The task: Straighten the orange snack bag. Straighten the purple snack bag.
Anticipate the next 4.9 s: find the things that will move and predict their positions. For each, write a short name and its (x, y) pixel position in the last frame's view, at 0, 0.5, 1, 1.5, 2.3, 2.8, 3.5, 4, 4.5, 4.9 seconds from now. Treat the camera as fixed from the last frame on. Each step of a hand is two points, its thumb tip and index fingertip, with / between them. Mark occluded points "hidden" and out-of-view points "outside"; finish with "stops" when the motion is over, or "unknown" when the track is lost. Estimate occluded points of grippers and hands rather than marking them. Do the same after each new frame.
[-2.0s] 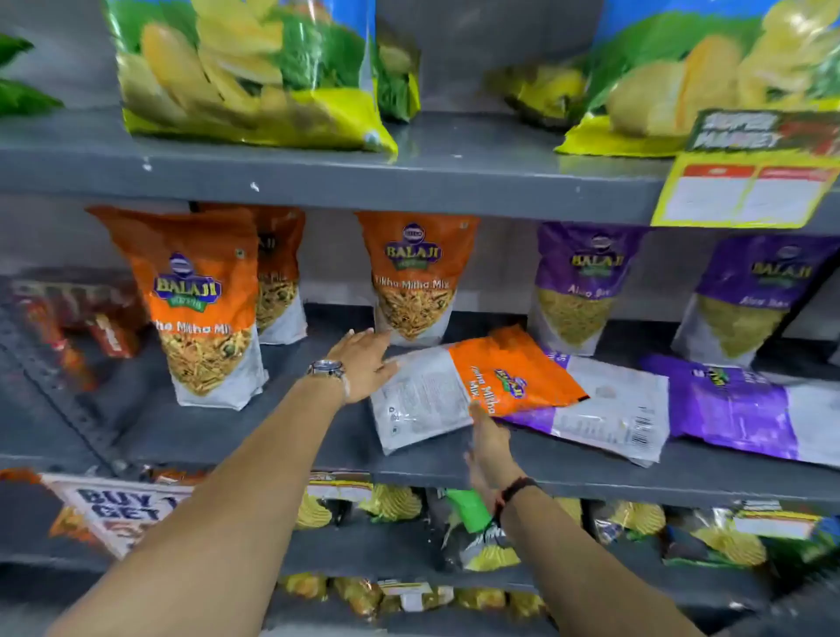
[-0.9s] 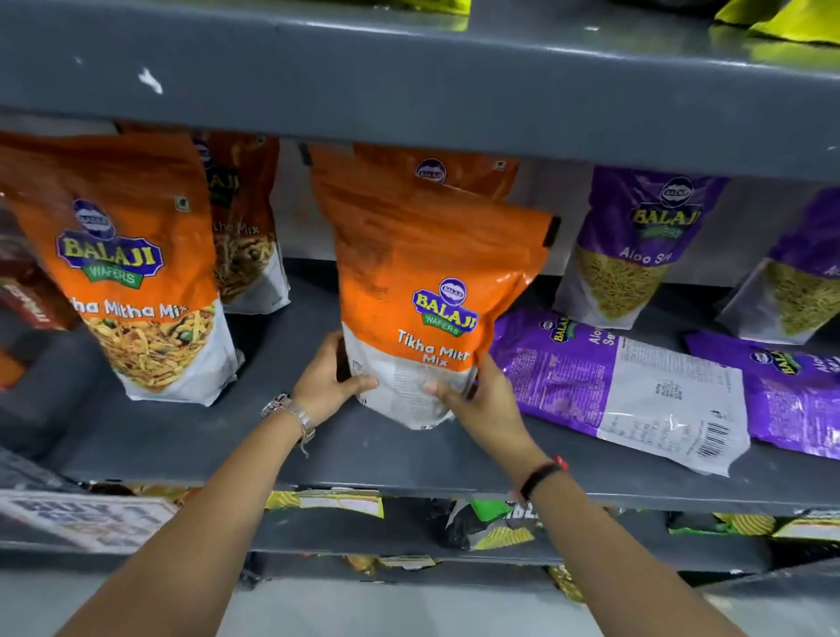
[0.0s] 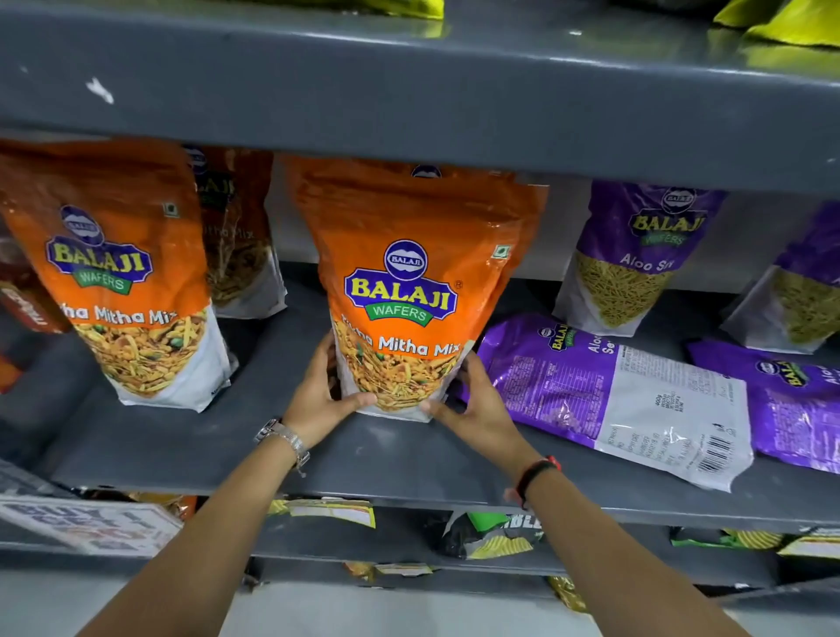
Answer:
purple Balaji Aloo Sev bag: (612, 398) (612, 398) (618, 399) (658, 314) (651, 328) (636, 319) (664, 311) stops
purple Balaji Aloo Sev bag: (782, 405) (782, 405) (782, 405) (782, 405) (782, 405) (782, 405) (782, 405) (813, 419) outside outside
left hand: (379, 395)/(339, 328) (471, 392)/(438, 353) (618, 453)/(614, 445) (614, 386)/(612, 346) (629, 402)/(586, 350) (595, 399)/(560, 346) outside outside outside (797, 407)/(760, 362)
right hand: (419, 402)/(440, 348) (587, 352)/(590, 323) (690, 375)/(676, 392) (661, 398)/(673, 357) (693, 365)/(656, 346) (644, 403)/(662, 358) outside outside outside outside

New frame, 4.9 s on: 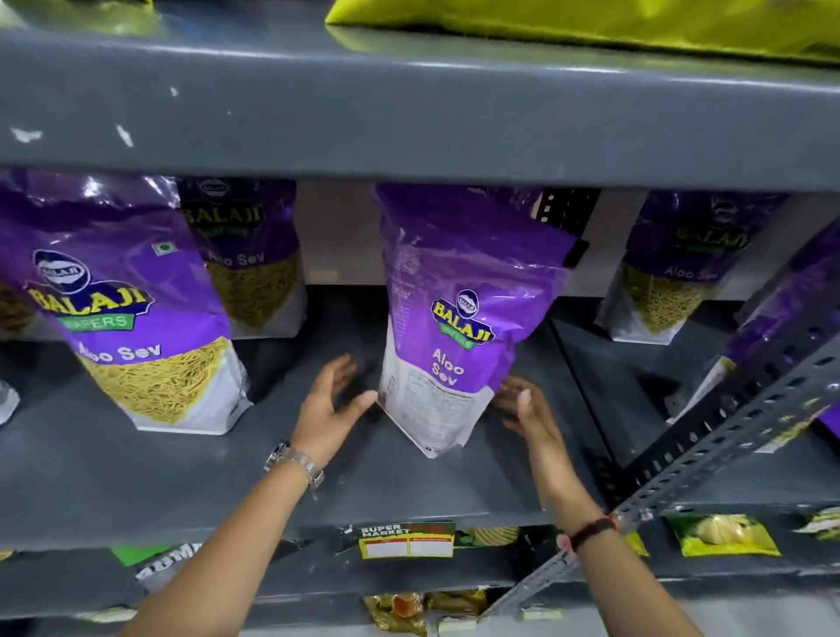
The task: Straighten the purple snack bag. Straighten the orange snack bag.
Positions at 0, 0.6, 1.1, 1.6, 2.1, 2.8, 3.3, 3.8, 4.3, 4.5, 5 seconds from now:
purple Balaji Aloo Sev bag: (115, 305) (115, 305) (115, 305) (115, 305) (115, 305) (115, 305) (181, 324) (200, 324) (238, 329) stops
purple Balaji Aloo Sev bag: (459, 322) (447, 327) (433, 317) (468, 317) (485, 323) (535, 331) stops
left hand: (375, 399)/(353, 354) (473, 440)/(406, 357) (412, 410)/(384, 353) (430, 428)/(400, 373) (442, 438)/(416, 385) (158, 436)/(75, 387) (174, 448)/(166, 410) (195, 446)/(178, 406) outside outside outside
right hand: (513, 393)/(494, 383) (484, 361)/(452, 354) (448, 409)/(463, 360) (479, 431)/(494, 385) (489, 443)/(514, 389) (231, 456)/(286, 385) (236, 447)/(273, 401) (233, 455)/(265, 408) (102, 476)/(103, 453) outside/(50, 410) outside

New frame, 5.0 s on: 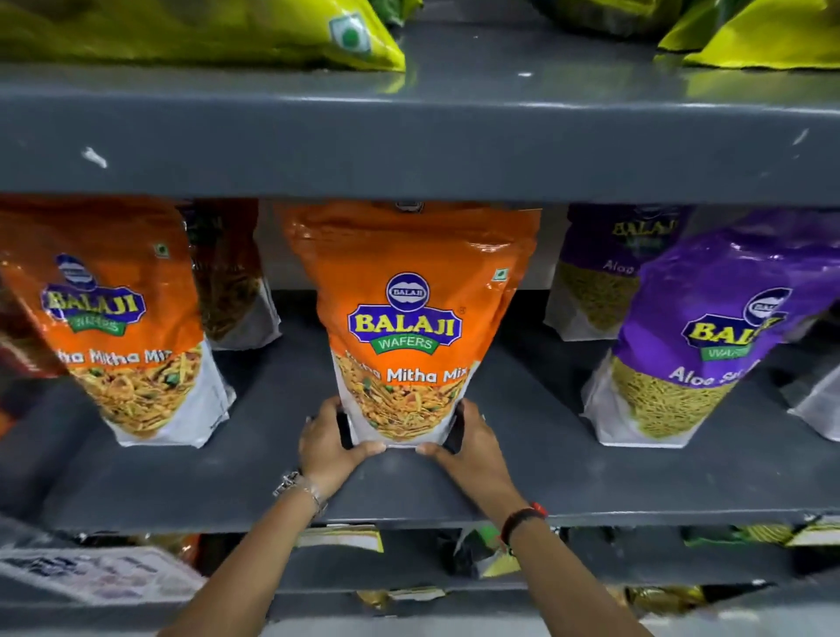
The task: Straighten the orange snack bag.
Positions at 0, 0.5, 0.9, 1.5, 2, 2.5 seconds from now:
orange Balaji Tikha Mitha Mix bag: (407, 324) (420, 334) (422, 335) (458, 335) stops
orange Balaji Tikha Mitha Mix bag: (115, 319) (115, 319) (115, 319) (115, 319) (144, 318) (140, 330)
left hand: (382, 441)/(345, 402) (388, 456)/(352, 412) (390, 456)/(354, 406) (172, 457)/(97, 439) (156, 443)/(121, 399) (148, 458)/(115, 413)
right hand: (417, 443)/(444, 400) (429, 460)/(458, 408) (428, 470)/(461, 407) (262, 462)/(273, 413) (172, 451)/(219, 387) (173, 469)/(222, 406)

